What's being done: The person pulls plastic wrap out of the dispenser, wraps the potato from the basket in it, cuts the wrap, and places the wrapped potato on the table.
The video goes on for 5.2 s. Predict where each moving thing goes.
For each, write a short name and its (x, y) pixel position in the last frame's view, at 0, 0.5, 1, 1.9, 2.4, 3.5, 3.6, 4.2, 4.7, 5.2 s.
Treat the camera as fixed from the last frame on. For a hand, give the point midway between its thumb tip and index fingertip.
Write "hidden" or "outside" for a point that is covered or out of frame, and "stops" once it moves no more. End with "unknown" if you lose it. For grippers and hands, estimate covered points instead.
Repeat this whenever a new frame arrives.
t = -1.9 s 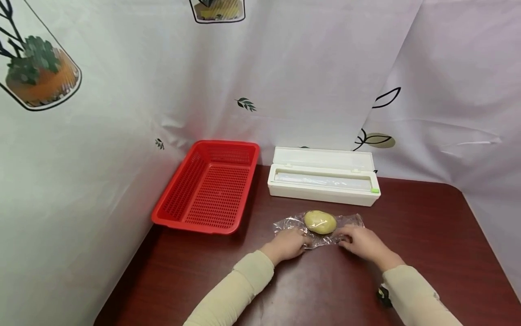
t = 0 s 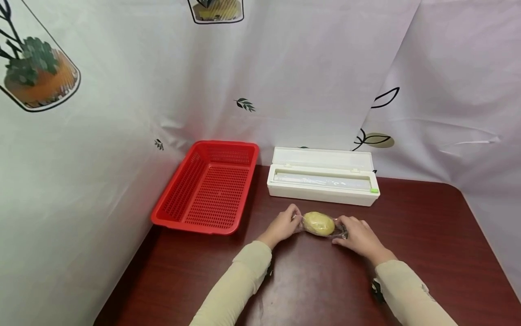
clear plastic wrap sheet: (318, 227) (317, 226) (319, 227) (318, 238) (317, 238) (317, 238) (317, 238) (317, 238) (320, 235) (319, 231)
left hand: (298, 219) (296, 219) (300, 217) (303, 219) (303, 242) (305, 238) (302, 237) (310, 251) (312, 244) (303, 231)
right hand: (333, 236) (334, 235) (333, 236) (331, 249) (323, 237) (322, 235) (323, 235) (326, 250) (324, 258) (326, 255)

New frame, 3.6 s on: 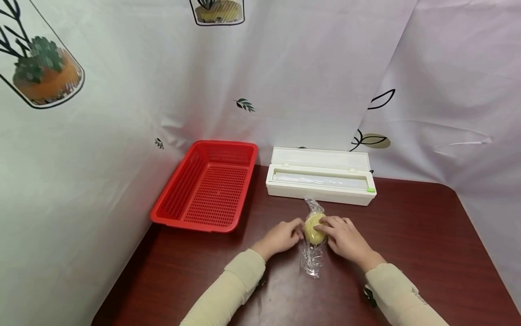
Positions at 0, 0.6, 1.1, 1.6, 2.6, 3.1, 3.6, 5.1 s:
clear plastic wrap sheet: (314, 236) (315, 236) (317, 233) (316, 229) (319, 229) (318, 229) (318, 228) (313, 226)
left hand: (300, 236) (308, 249) (310, 242) (301, 229) (310, 219) (306, 218) (306, 226) (301, 220)
right hand: (320, 233) (323, 248) (321, 256) (324, 253) (324, 228) (325, 230) (328, 223) (315, 204)

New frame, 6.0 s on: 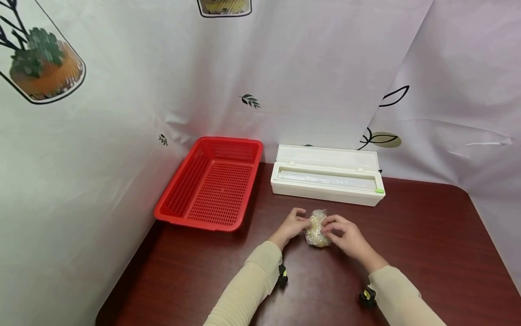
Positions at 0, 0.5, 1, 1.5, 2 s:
right hand: (321, 236) (323, 242) (316, 220) (318, 224) (319, 227)

